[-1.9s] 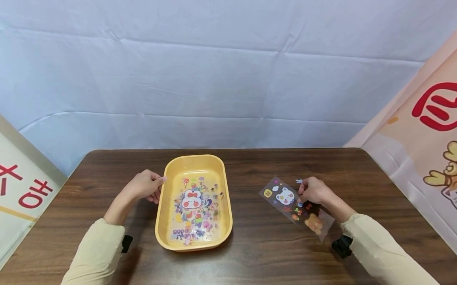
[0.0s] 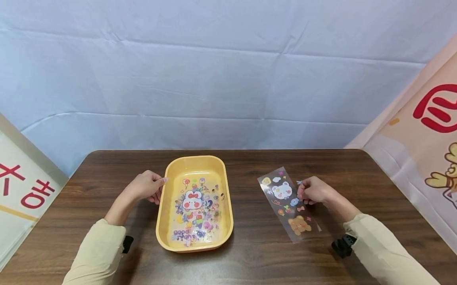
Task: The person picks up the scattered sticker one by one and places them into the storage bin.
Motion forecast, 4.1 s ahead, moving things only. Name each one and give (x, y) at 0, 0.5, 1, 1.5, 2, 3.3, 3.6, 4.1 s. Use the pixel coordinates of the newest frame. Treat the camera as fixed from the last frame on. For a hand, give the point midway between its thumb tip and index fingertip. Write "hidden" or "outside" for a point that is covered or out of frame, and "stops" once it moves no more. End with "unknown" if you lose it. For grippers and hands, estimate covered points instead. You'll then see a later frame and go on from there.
clear sticker sheet with white and brown bears: (288, 204) (284, 199) (281, 195) (281, 191) (279, 186) (259, 177) (256, 174) hidden
right hand: (304, 196) (300, 190) (296, 184) (294, 180) (292, 175) (274, 163) (269, 160) unknown

